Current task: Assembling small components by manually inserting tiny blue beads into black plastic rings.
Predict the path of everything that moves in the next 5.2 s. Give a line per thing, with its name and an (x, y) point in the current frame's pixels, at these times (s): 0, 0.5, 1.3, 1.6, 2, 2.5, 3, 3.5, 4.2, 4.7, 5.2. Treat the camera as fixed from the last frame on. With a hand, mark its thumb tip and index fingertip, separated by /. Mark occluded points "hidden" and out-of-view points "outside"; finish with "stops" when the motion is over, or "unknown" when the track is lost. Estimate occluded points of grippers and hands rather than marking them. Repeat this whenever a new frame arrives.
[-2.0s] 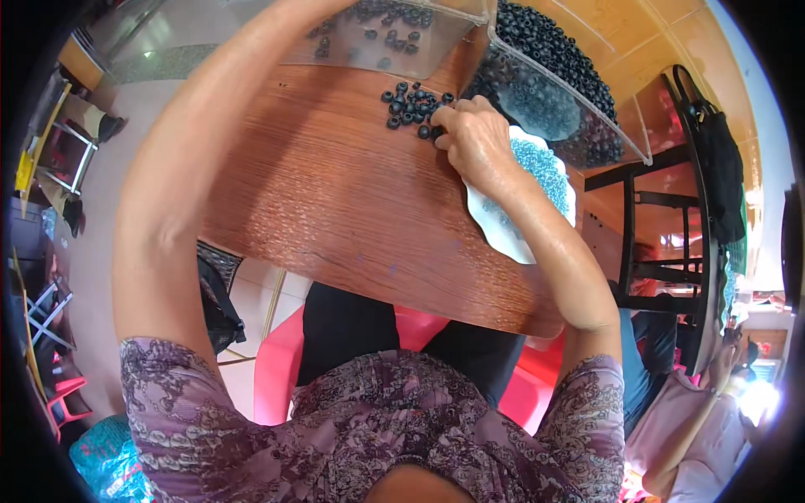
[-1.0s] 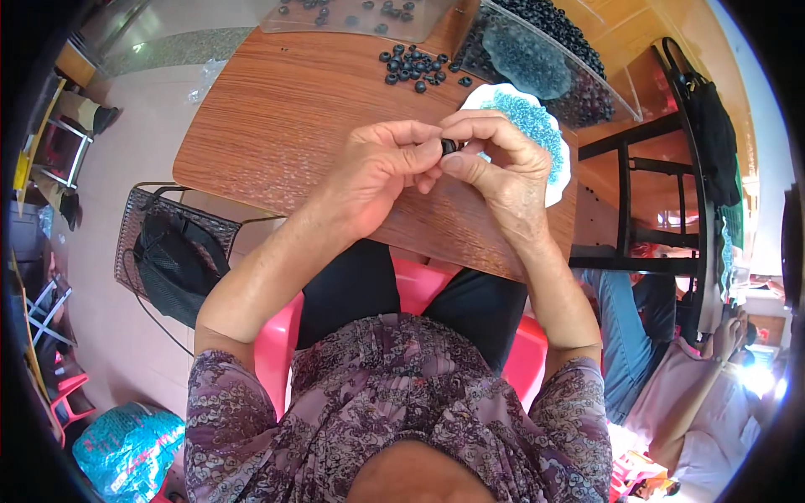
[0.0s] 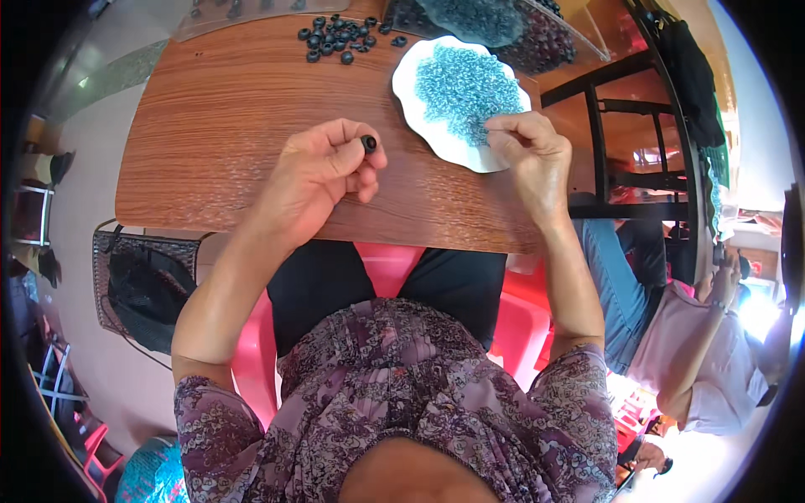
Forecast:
small black plastic cap: hidden hidden hidden hidden hidden hidden hidden (347, 49) (364, 56) (380, 85) (367, 135)
tiny blue bead: hidden hidden hidden hidden hidden hidden (378, 144) (362, 136) (365, 133) (366, 130) hidden
right hand: (495, 136)/(491, 124) (448, 128)/(445, 119) (445, 124)/(439, 113) (441, 132)/(435, 123) (428, 142)/(431, 127) (435, 137)/(440, 133) (390, 144)/(388, 135) (378, 108)/(387, 115) (377, 58)/(376, 49) (389, 93)/(394, 81) (382, 147)/(382, 127)

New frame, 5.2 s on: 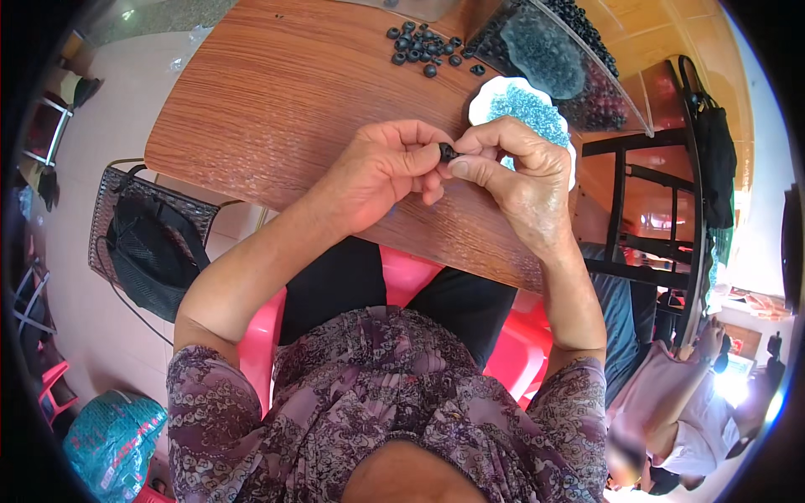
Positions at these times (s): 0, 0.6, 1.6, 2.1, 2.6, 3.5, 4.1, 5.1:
black plastic ring: (445, 152) (446, 153) (450, 161) (447, 150) (448, 176) hidden hidden hidden
black plastic ring: (430, 70) (430, 70) (430, 70) (430, 70) (430, 70) (430, 70) hidden (483, 124)
left hand: (435, 143)/(450, 145) (437, 145)/(450, 146) (443, 157)/(452, 157) (442, 145)/(448, 147) (448, 173)/(452, 175) outside (427, 65)/(446, 53) (446, 109)/(445, 107)
right hand: (457, 168)/(464, 149) (460, 163)/(461, 151) (465, 166)/(447, 144) (457, 164)/(438, 145) (452, 184)/(449, 176) (477, 86)/(472, 70) (444, 68)/(441, 65) (476, 135)/(484, 126)

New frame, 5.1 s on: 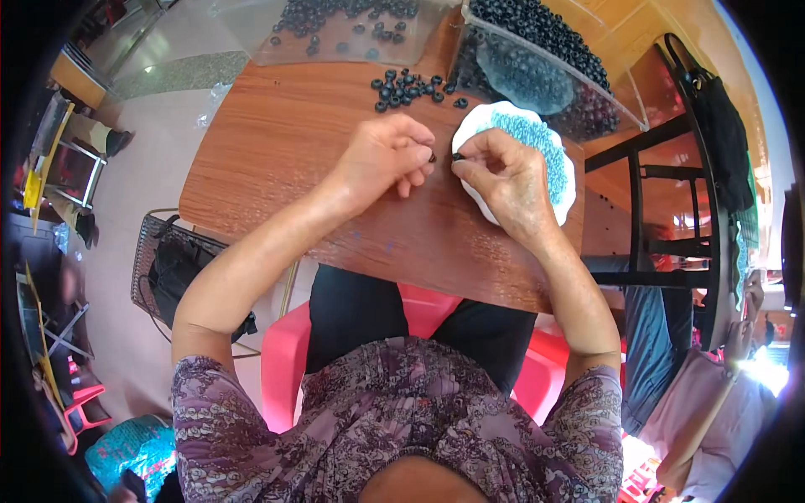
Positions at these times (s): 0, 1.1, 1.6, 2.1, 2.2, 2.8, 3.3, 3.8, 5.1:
black plastic ring: (458, 157) (414, 156) (416, 160) (417, 163) (418, 163) (424, 177) (420, 164) hidden (422, 162)
small black plastic cap: (431, 158) (395, 183) (397, 187) (397, 190) (397, 191) hidden hidden hidden hidden
tiny blue bead: hidden hidden hidden hidden hidden hidden (481, 175) (443, 177) (433, 163)
left hand: (428, 148)/(429, 146) (404, 146)/(416, 156) (406, 149)/(421, 158) (407, 152)/(424, 162) (410, 152)/(424, 160) (413, 168)/(428, 174) (412, 156)/(425, 163) unknown
right hand: (460, 167)/(466, 157) (501, 181)/(501, 172) (493, 183)/(488, 173) (496, 195)/(485, 189) (495, 197)/(483, 188) (487, 210)/(494, 207) (486, 182)/(488, 170) (452, 184)/(453, 172) (446, 171)/(445, 160)

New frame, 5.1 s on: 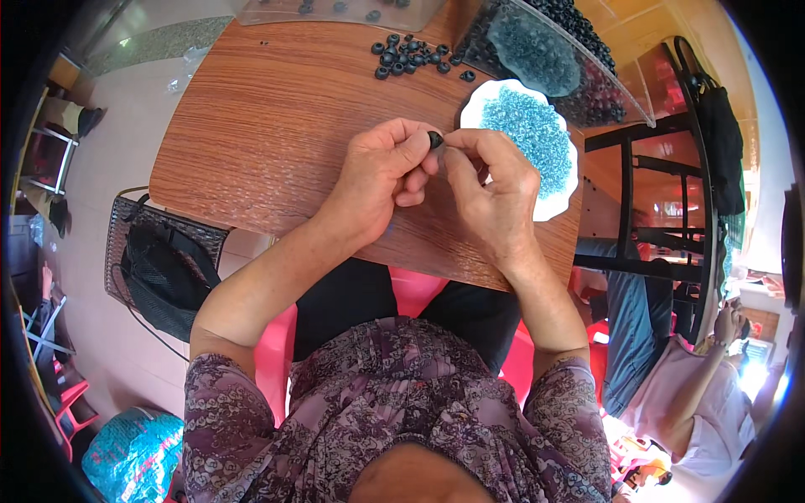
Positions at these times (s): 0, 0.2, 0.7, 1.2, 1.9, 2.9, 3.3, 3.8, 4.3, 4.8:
black plastic ring: (434, 140) (436, 129) (435, 127) (455, 121) (426, 109) (454, 146) (449, 131) (446, 136) (431, 119) (431, 123)
small black plastic cap: hidden hidden hidden hidden (410, 143) (411, 159) (412, 167) (412, 171) hidden hidden
left hand: (428, 136)/(436, 141) (428, 122)/(434, 132) (429, 119)/(431, 127) (453, 125)/(451, 115) (416, 101)/(426, 113) (448, 136)/(456, 145) (442, 123)/(448, 144) (435, 129)/(445, 146) (416, 111)/(434, 121) (416, 114)/(435, 122)
right hand: (457, 151)/(456, 139) (455, 145)/(454, 138) (451, 132)/(451, 119) (460, 136)/(453, 125) (439, 140)/(437, 131) (460, 156)/(472, 147) (464, 136)/(469, 131) (475, 150)/(469, 136) (441, 170)/(426, 153) (439, 168)/(432, 150)

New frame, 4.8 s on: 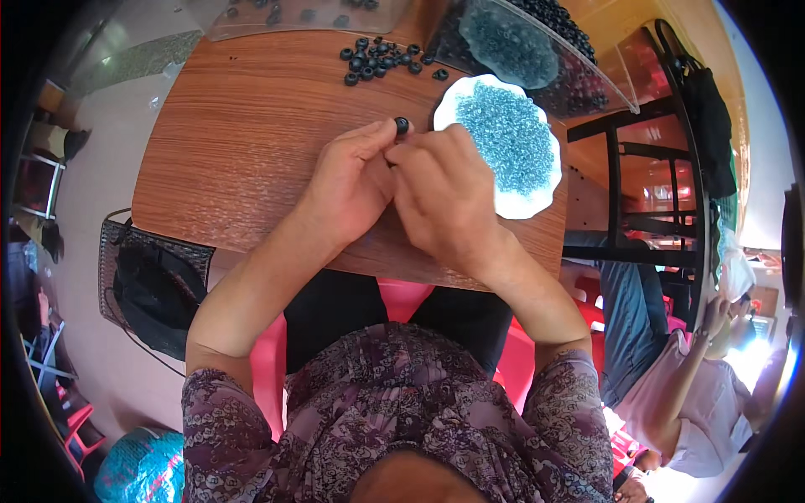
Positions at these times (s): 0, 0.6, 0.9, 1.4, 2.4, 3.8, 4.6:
black plastic ring: (400, 126) (426, 143) (428, 146) (430, 153) (429, 161) hidden hidden
small black plastic cap: hidden (437, 137) (442, 145) (441, 152) (435, 163) hidden hidden
left hand: (384, 118)/(405, 124) (411, 133)/(423, 144) (416, 134)/(425, 149) (423, 144)/(429, 152) (422, 152)/(433, 155) outside outside
right hand: (410, 171)/(401, 154) (448, 145)/(444, 126) (450, 153)/(448, 134) (447, 158)/(446, 140) (435, 166)/(420, 145) (482, 91)/(477, 82) (417, 75)/(416, 65)

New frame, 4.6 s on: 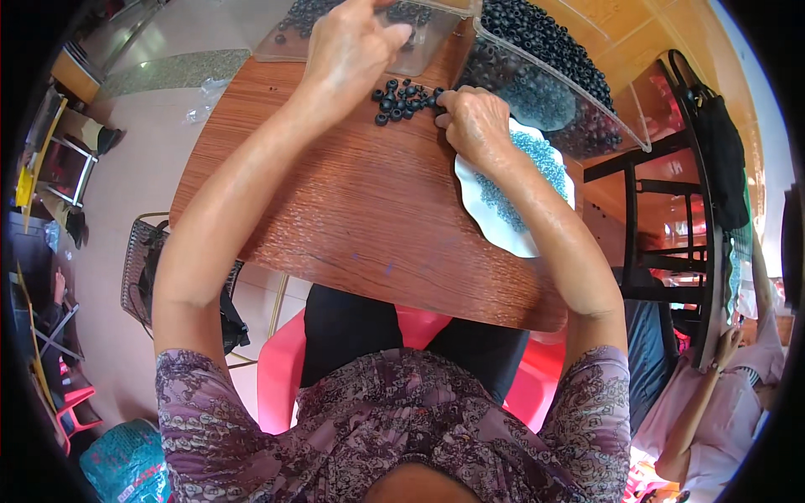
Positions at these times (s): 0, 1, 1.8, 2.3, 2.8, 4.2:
black plastic ring: (439, 111) (436, 173) (441, 186) (441, 187) hidden (450, 201)
left hand: (404, 21)/(398, 13) (428, 164)/(441, 170) (433, 183)/(445, 181) (433, 182)/(447, 184) unknown
right hand: (446, 117)/(445, 107) (466, 199)/(466, 179) (501, 204)/(495, 195) (516, 205)/(511, 197) (504, 210)/(499, 200) (458, 210)/(467, 204)

